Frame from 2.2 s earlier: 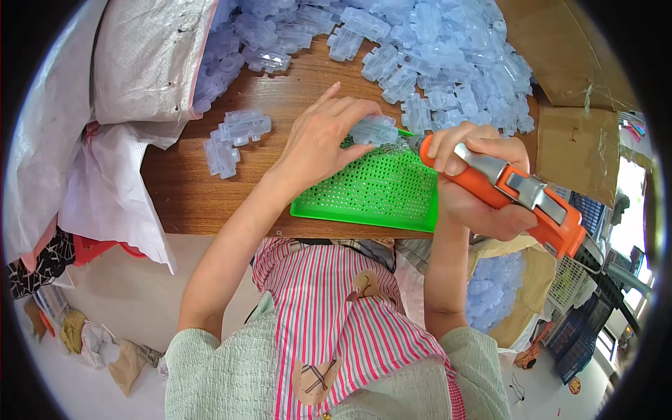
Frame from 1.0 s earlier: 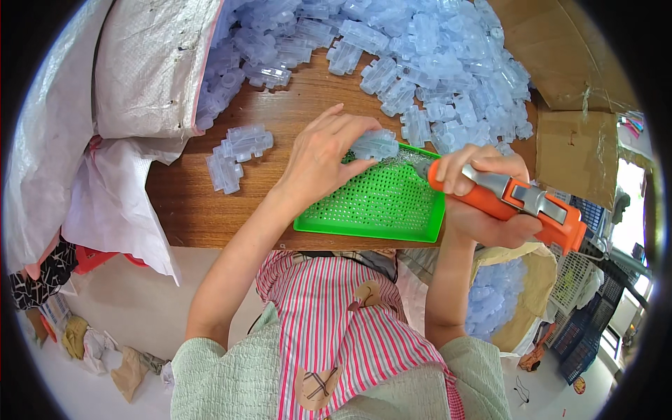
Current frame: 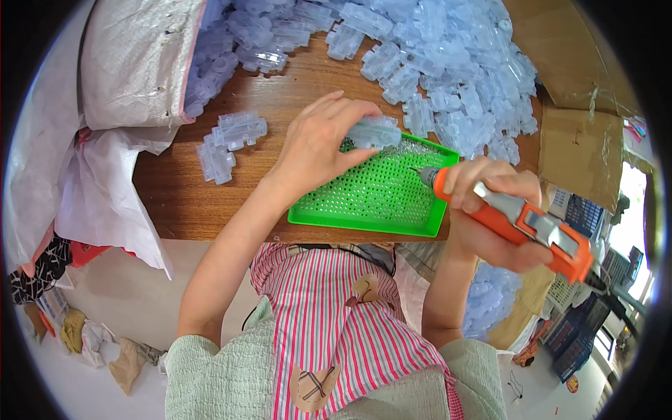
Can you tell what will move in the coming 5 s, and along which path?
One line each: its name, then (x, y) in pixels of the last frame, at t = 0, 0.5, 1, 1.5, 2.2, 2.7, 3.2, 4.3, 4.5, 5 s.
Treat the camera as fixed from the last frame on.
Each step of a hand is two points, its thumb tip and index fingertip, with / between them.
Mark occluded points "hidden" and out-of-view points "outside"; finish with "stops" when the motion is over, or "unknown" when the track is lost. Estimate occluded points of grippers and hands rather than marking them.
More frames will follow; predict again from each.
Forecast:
orange electric screwdriver: (514, 218) (483, 195) (528, 205) (490, 201) (494, 209) (475, 238) (450, 232) (480, 200) (498, 222) (464, 212)
translucent blue plastic part: (374, 132) (376, 131) (381, 190) (373, 204) (368, 175) (372, 176) (372, 176) (372, 176) (369, 175) (367, 172)
left hand: (371, 147)/(374, 113) (371, 146)/(376, 110) (367, 204)/(393, 172) (364, 223)/(376, 179) (361, 191)/(378, 155) (365, 191)/(375, 158) (361, 193)/(377, 159) (360, 193)/(378, 152) (360, 197)/(376, 122) (361, 194)/(372, 118)
right hand: (542, 287)/(497, 184) (512, 272)/(442, 142) (569, 273)/(521, 167) (513, 225)/(460, 170) (519, 243)/(466, 175) (460, 238)/(435, 208) (443, 267)/(404, 195) (493, 224)/(446, 171) (528, 269)/(473, 190) (462, 241)/(402, 186)

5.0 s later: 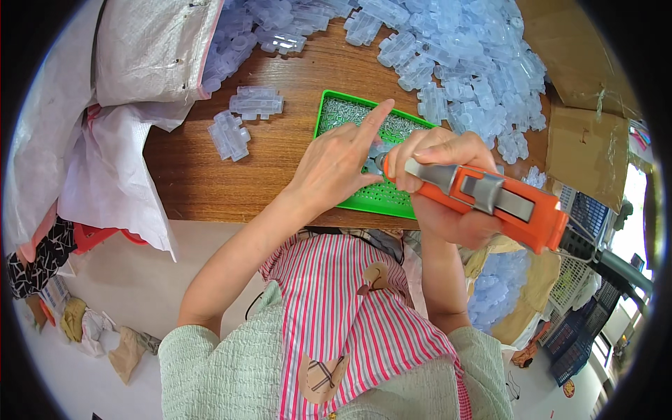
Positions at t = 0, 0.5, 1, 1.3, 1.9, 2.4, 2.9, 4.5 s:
orange electric screwdriver: (478, 195) (449, 194) (515, 146) (501, 11) stops
translucent blue plastic part: (380, 155) (381, 158) (382, 161) (391, 182) (446, 214) hidden hidden hidden
pair of translucent blue plastic parts: (243, 119) (243, 119) (243, 119) (243, 119) (261, 110) (302, 147) (504, 308) hidden
left hand: (373, 178)/(387, 102) (380, 173)/(388, 117) (372, 181)/(385, 123) (375, 201)/(396, 158) (266, 130)/(252, 91) (323, 166)/(294, 128) (472, 312)/(507, 309) (429, 301)/(438, 294)
right hand: (484, 213)/(423, 161) (423, 222)/(388, 149) (464, 146)/(482, 109) (415, 177)/(451, 137) (461, 208)/(457, 193) (523, 298)/(528, 289) outside (470, 301)/(484, 295)

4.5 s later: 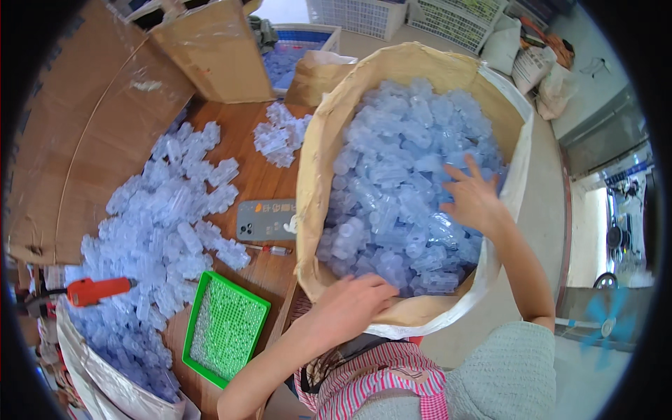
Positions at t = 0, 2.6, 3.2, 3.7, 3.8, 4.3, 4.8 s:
orange electric screwdriver: (100, 290) (100, 290) (100, 290) (139, 306) (153, 311) (177, 320) (186, 326)
green perforated tray of screws: (226, 330) (246, 311) (227, 342) stops
translucent blue plastic part: hidden hidden hidden hidden hidden (175, 326) (202, 341)
left hand: (385, 309)/(390, 287) (202, 411)/(191, 403) (193, 368)/(186, 365) (179, 303)/(159, 281) (179, 303)/(157, 281) (183, 324)/(162, 317) (212, 339)/(191, 341)
right hand: (442, 207)/(442, 177) (256, 277)/(267, 270) (171, 347)/(137, 314) (169, 355)/(130, 303) (173, 352)/(140, 309) (190, 349)/(183, 334) (190, 351)/(187, 331)

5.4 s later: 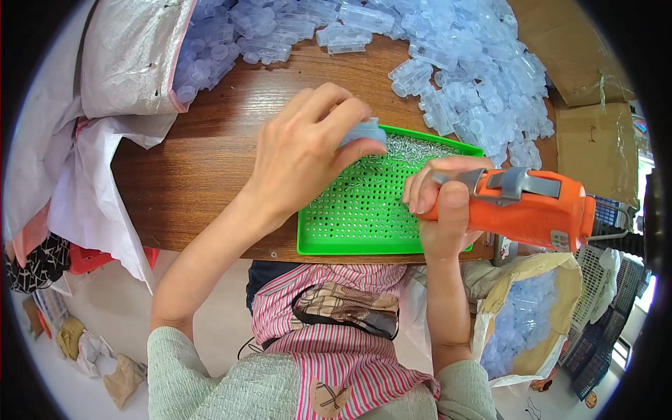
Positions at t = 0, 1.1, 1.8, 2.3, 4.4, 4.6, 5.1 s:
orange electric screwdriver: (504, 205) (576, 159) (549, 138) (506, 135) (530, 156) (520, 154) (531, 199)
translucent blue plastic part: (362, 134) (343, 126) (379, 138) stops
left hand: (371, 150)/(362, 119) (337, 153)/(370, 75) (371, 160)/(372, 44) (374, 159)/(381, 50) (374, 156)/(391, 85) stops
right hand: (437, 190)/(443, 157) (641, 245)/(585, 73) (592, 216)/(503, 69) (490, 174)/(412, 76) (576, 200)/(501, 96) (544, 182)/(473, 107) (547, 223)/(499, 154)

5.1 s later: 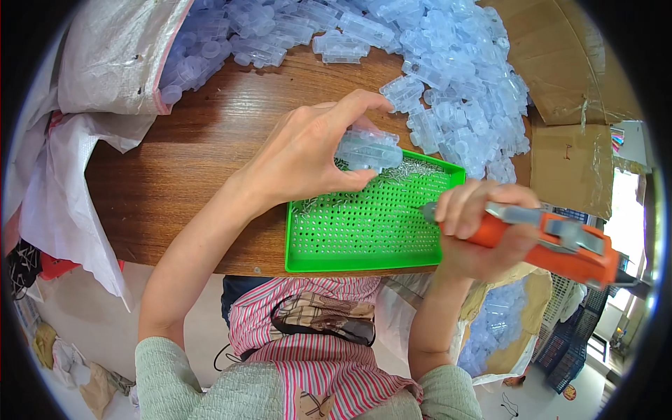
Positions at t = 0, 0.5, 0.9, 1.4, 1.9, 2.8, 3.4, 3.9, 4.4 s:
orange electric screwdriver: (530, 237) (504, 238) (542, 258) (519, 218) (518, 233) (532, 248) (522, 196) (505, 191) (577, 176)
translucent blue plastic part: (369, 150) (371, 148) (372, 151) (370, 149) (372, 150) (370, 149) (367, 152) (359, 151) (306, 110)
left hand: (363, 171)/(387, 105) (364, 169)/(389, 103) (367, 171)/(389, 105) (365, 170)/(389, 103) (366, 170)/(387, 106) (365, 168)/(384, 105) (370, 177)/(387, 109) (374, 168)/(386, 108) (297, 134)/(302, 86)
right hand: (535, 250)/(496, 184) (490, 248)/(462, 196) (553, 327)/(539, 195) (522, 223)/(459, 146) (516, 229)/(484, 182) (550, 275)/(517, 198) (552, 242)/(467, 122) (416, 174)/(410, 107) (568, 189)/(513, 97)

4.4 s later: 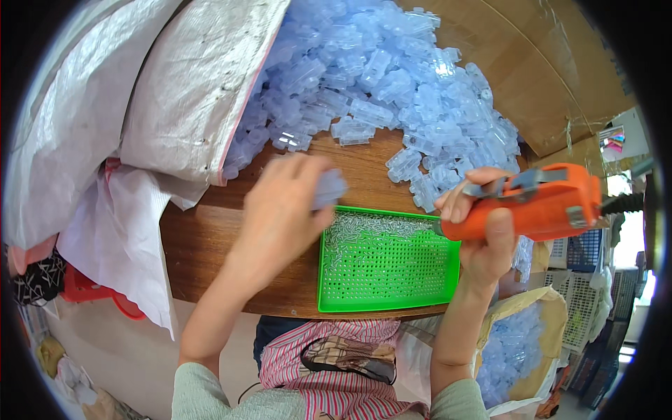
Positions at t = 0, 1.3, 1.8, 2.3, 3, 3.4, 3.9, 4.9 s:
orange electric screwdriver: (522, 206) (493, 253) (492, 252) (503, 257) (531, 268) (510, 255) (463, 225) (485, 270)
translucent blue plastic part: (327, 188) hidden (243, 213) stops
translucent blue plastic part: hidden (333, 166) (381, 217) (383, 218) (377, 219) stops
left hand: (321, 207)/(323, 170) (329, 187)/(341, 155) (371, 236)/(397, 181) (379, 235)/(387, 175) (355, 223)/(391, 187) (371, 235)/(382, 151) (374, 232)/(380, 148) (370, 229)/(386, 197)
right hand: (509, 219)/(469, 160) (462, 247)/(452, 231) (478, 254)/(448, 225) (529, 277)/(469, 204) (569, 314)/(532, 237) (545, 312)/(491, 221) (526, 284)/(444, 189) (496, 295)/(455, 250)

